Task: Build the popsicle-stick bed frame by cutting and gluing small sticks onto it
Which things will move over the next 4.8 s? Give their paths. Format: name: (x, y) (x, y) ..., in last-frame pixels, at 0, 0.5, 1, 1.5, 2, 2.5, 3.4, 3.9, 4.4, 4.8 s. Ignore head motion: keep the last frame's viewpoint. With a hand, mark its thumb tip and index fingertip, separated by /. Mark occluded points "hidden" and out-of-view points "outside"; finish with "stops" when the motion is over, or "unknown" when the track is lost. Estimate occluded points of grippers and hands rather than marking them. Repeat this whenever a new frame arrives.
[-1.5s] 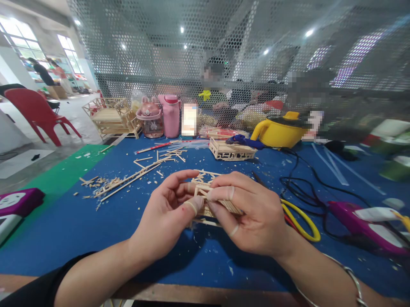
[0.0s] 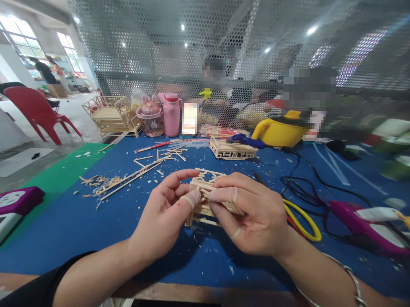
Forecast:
wooden stick bed frame: (207, 200) (208, 199) (205, 174) (194, 173) (196, 167) (200, 166) (190, 169) (188, 174) (193, 173) (193, 173)
left hand: (202, 189)/(200, 173) (205, 189)/(205, 181) (201, 186)/(200, 161) (190, 194)/(196, 177) (190, 178)/(193, 172) (190, 178)/(192, 164) (188, 187)/(190, 167) (179, 192)/(185, 161) (205, 215)/(209, 213) (192, 208)/(194, 210)
right hand: (216, 200)/(209, 201) (215, 200)/(215, 193) (221, 178)/(211, 170) (218, 184)/(208, 175) (213, 195)/(209, 196) (201, 210)/(201, 215) (200, 179)/(198, 181) (213, 199)/(215, 188) (209, 210)/(211, 196) (199, 206)/(196, 208)

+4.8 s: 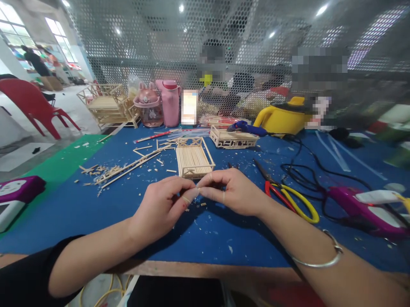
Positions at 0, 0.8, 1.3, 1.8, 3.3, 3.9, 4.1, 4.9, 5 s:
left hand: (193, 192)/(195, 194) (188, 171)/(180, 145) (184, 173)/(182, 148) (188, 173)/(183, 146) (188, 174)/(188, 168) (186, 173)/(189, 173) (186, 173)/(188, 173) (188, 180)/(191, 180) (190, 181)/(192, 182)
right hand: (200, 190)/(197, 193) (198, 186)/(197, 194) (198, 185)/(196, 190) (198, 184)/(195, 189) (197, 185)/(195, 191) (197, 184)/(194, 190) (198, 184)/(195, 189) (199, 183)/(195, 178) (199, 182)/(196, 181)

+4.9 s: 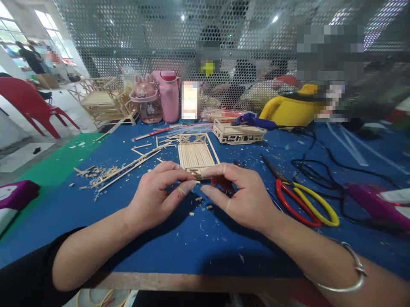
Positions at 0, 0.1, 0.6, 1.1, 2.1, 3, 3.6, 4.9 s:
left hand: (192, 183)/(195, 183) (194, 184)/(196, 184) (180, 173)/(180, 152) (187, 174)/(185, 155) (188, 172)/(185, 160) (184, 180)/(183, 154) (191, 176)/(182, 152) (188, 177)/(182, 154)
right hand: (204, 186)/(199, 180) (205, 185)/(201, 184) (200, 175)/(202, 181) (196, 170)/(199, 177) (196, 174)/(193, 152) (197, 172)/(194, 154) stops

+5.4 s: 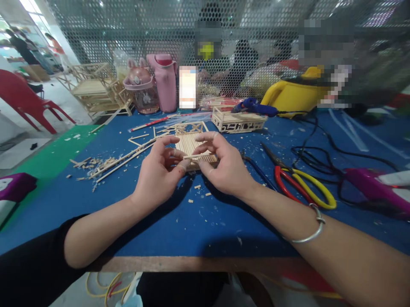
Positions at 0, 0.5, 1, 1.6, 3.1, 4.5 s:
blue hot glue gun: (254, 107) (250, 106) (248, 124) (241, 163) (264, 106) (231, 181)
right hand: (203, 162)/(196, 141) (250, 112)/(253, 101) unknown

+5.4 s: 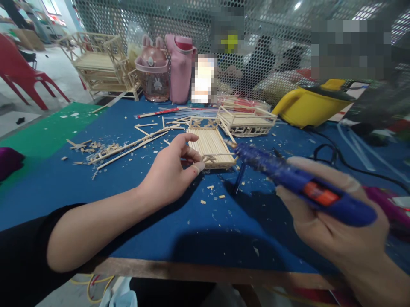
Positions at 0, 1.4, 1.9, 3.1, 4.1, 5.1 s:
wooden stick bed frame: (210, 145) (226, 148) (229, 147) (234, 152) (212, 141) (226, 141)
blue hot glue gun: (301, 183) (265, 109) stops
left hand: (201, 164)/(200, 141) (212, 161)/(212, 159) (213, 160)/(211, 156) (217, 153)/(219, 150) (193, 127)/(191, 130) (215, 164)/(221, 153)
right hand: (278, 186)/(290, 150) (259, 152)/(243, 142) (264, 150)/(261, 135) (261, 85)/(219, 106) (271, 176)/(269, 178) (193, 125)/(197, 124)

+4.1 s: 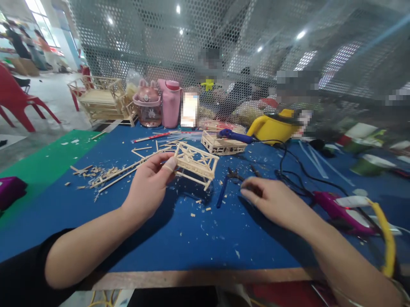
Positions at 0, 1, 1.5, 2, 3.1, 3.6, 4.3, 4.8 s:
wooden stick bed frame: (194, 165) (203, 166) (200, 160) (204, 162) stops
short thin wooden stick: hidden (182, 145) (178, 126) hidden (216, 165) (214, 162) (205, 162) (203, 162)
left hand: (180, 156)/(179, 157) (196, 182)/(199, 174) (187, 168)/(191, 168) (196, 170)/(197, 171) (201, 163)/(203, 162) (202, 162)/(203, 162) (203, 166)/(203, 163) (204, 168)/(203, 165)
right hand: (243, 188)/(242, 189) (182, 147)/(186, 146) (186, 127)/(185, 130) unknown

